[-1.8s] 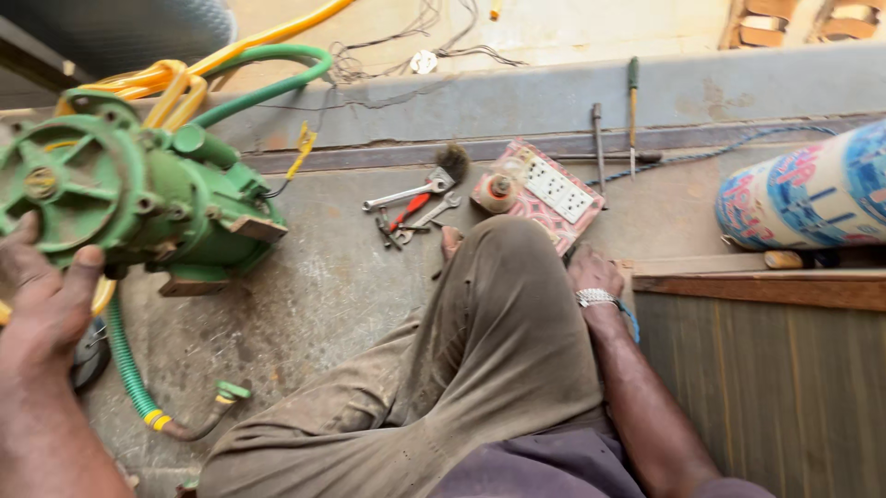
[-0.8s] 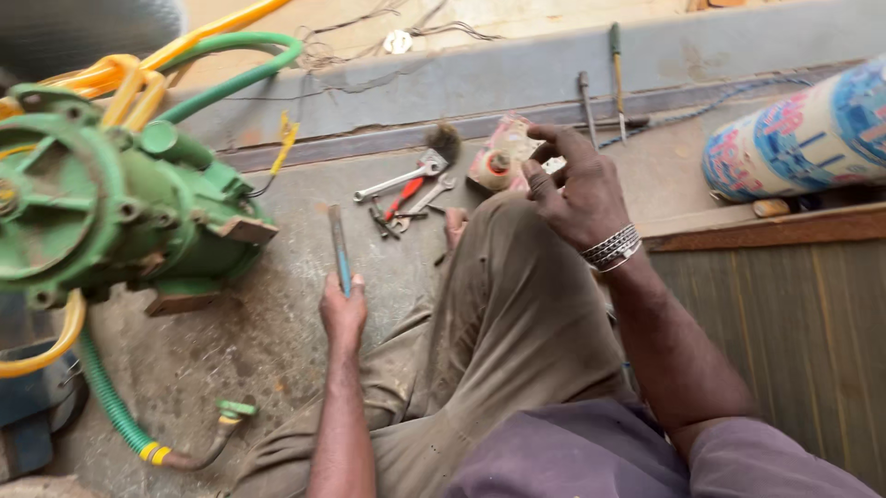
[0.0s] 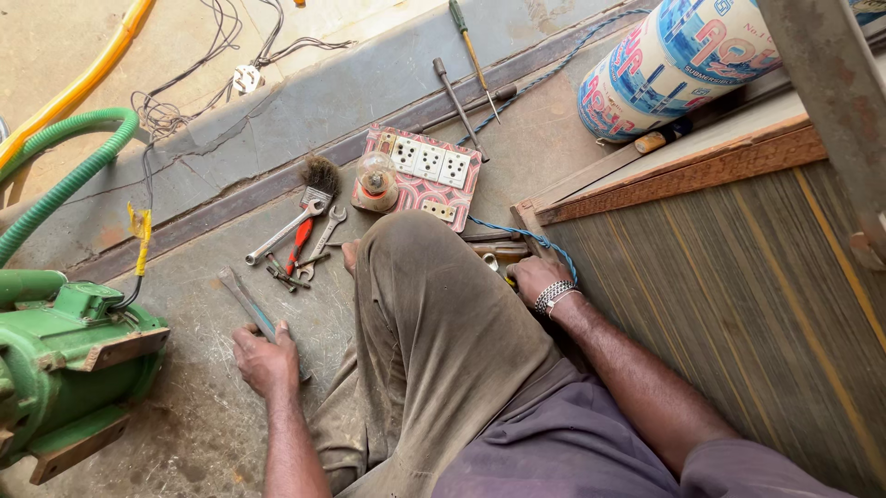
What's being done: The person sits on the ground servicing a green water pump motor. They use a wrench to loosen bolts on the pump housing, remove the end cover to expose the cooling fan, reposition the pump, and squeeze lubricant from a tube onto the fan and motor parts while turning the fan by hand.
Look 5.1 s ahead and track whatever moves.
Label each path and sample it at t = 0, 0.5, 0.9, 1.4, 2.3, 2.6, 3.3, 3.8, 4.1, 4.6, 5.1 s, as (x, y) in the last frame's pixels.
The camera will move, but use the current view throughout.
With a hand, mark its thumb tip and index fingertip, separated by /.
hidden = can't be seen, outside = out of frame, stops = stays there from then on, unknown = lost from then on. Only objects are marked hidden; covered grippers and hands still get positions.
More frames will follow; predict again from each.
blue steel chisel: (257, 315) (264, 313) (273, 309) (224, 301) (127, 281) (139, 277) (234, 296) (244, 319) (245, 321) (244, 324) (251, 320)
left hand: (285, 326)/(253, 332) (299, 330)/(268, 333) (313, 329)/(285, 330) (264, 354)/(229, 341) (17, 427)/outside (19, 417)/outside (9, 416)/outside outside (5, 421)/outside outside outside
right hand: (512, 279)/(511, 278) (482, 233)/(481, 221) (492, 215)/(487, 198) (231, 289)/(234, 288) (150, 226)/(125, 247) (154, 221)/(129, 239) (213, 300)/(240, 282) (226, 330)/(243, 296) (225, 333)/(240, 296) (221, 336)/(237, 299) (234, 332)/(242, 296)

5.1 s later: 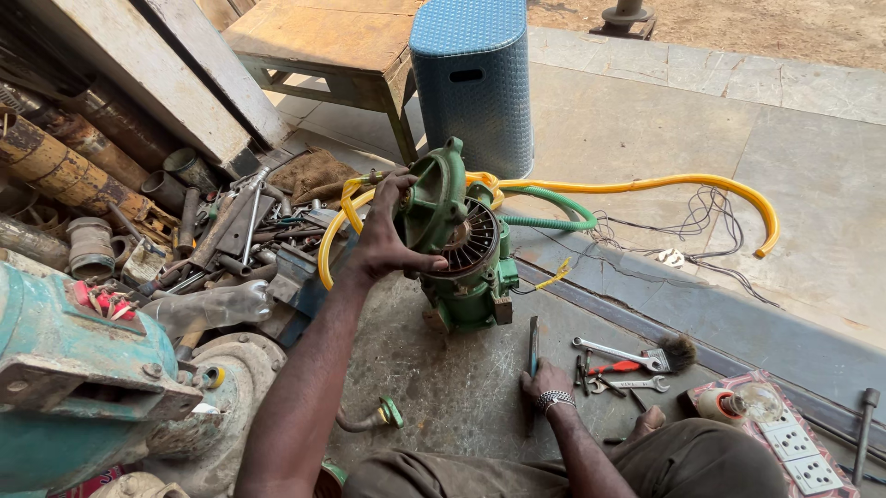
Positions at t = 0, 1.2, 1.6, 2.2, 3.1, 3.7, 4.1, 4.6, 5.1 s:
round green pump end cover: (432, 198) (393, 332) (384, 362) (395, 339) (401, 352) stops
blue steel chisel: (533, 373) (557, 387) stops
left hand: (444, 267)/(421, 176) (411, 321)/(426, 291) (371, 360)/(378, 352) (431, 358)/(379, 331) (463, 366)/(406, 304) (476, 320)/(437, 281) (483, 320)/(441, 287) (493, 332)/(450, 294) (477, 324)/(445, 285)
right hand: (513, 366)/(536, 355) (582, 335)/(598, 313) (577, 354)/(586, 329) (594, 375)/(593, 349) (499, 290)/(514, 203) (498, 291)/(477, 221) (508, 275)/(486, 222) (493, 259)/(488, 221) (496, 255)/(481, 223)

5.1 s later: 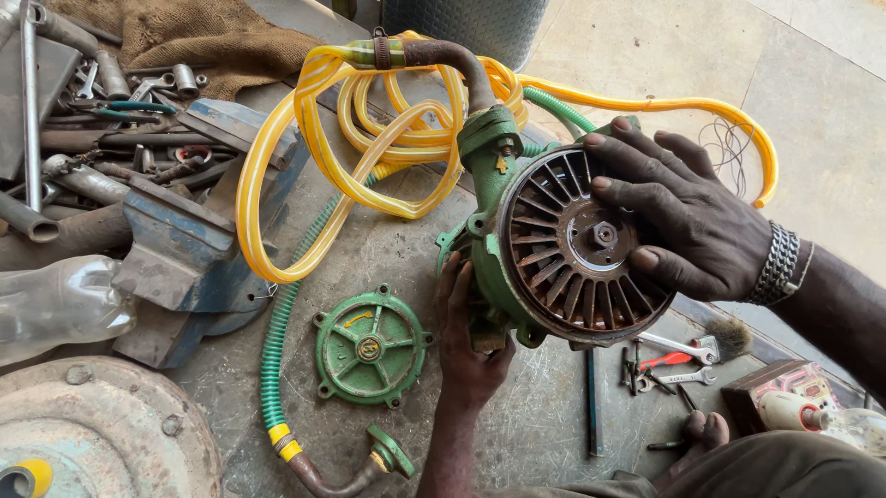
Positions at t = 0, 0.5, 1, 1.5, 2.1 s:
green water pump motor: (568, 249) (564, 242) (532, 254) (529, 255) (552, 240)
left hand: (510, 321)/(466, 263) (521, 328)/(453, 277) (487, 343)/(454, 310) (483, 350)/(450, 309) (521, 342)/(445, 273)
right hand: (638, 255)/(595, 178) (672, 302)/(677, 223) (637, 362)/(649, 274) (631, 363)/(643, 276) (617, 330)/(641, 244)

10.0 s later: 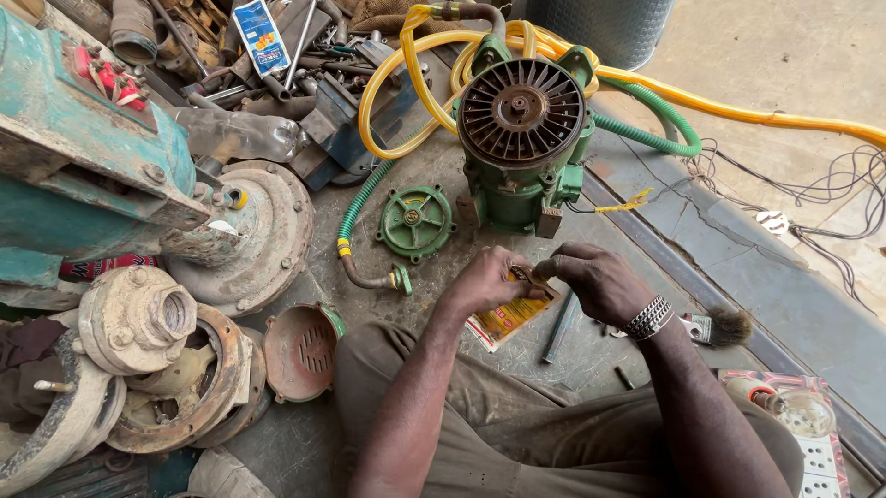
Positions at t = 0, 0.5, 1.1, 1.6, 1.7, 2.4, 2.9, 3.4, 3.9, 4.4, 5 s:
yellow lubricant pouch: (509, 310) (492, 307) (479, 317) (502, 295) (508, 293) (521, 286) (517, 291) (514, 293) (507, 300) (505, 300) (500, 297)
small yellow pouch cap: (555, 256) (548, 266) (589, 262) (614, 260) stops
left hand: (542, 298)/(539, 275) (527, 299)/(518, 276) (488, 289)/(488, 282) (509, 270)/(510, 265) (510, 269)/(511, 259) (522, 281)/(525, 271) (516, 276)/(519, 269) (517, 277)/(512, 279) (519, 277)/(523, 273) (513, 274)/(517, 279) (504, 273)/(510, 280)
right hand: (561, 276)/(544, 271) (556, 274)/(557, 268) (627, 265)/(625, 259) (559, 272)/(566, 263) (528, 290)/(536, 265) (530, 279)/(536, 272) (526, 279)/(534, 269) (524, 281)/(529, 271) (524, 276)/(523, 241) (551, 270)/(545, 250) (620, 74)/(583, 79)

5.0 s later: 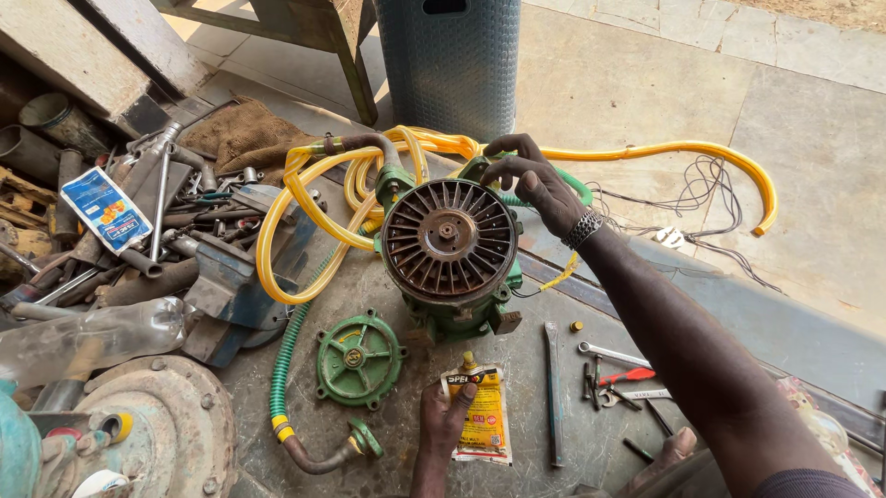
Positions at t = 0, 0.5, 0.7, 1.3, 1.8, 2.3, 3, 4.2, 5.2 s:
yellow lubricant pouch: (478, 412) (477, 418) (478, 415) (485, 405) (490, 401) (488, 397) (489, 399) (484, 397) (470, 389)
left hand: (472, 386)/(480, 387) (470, 390)/(475, 390) (471, 388)/(477, 390) (478, 377)/(481, 370) (484, 372)/(488, 371) (483, 370)/(488, 364) (481, 364)/(485, 360) (473, 365)/(476, 358) (475, 371)/(466, 356)
right hand: (529, 175)/(486, 179) (524, 231)/(487, 196) (532, 247)/(499, 201) (531, 288)/(524, 236) (535, 297)/(528, 242) (549, 248)/(530, 198) (473, 354)/(503, 272) (510, 314)/(530, 248) (435, 326)/(451, 292)

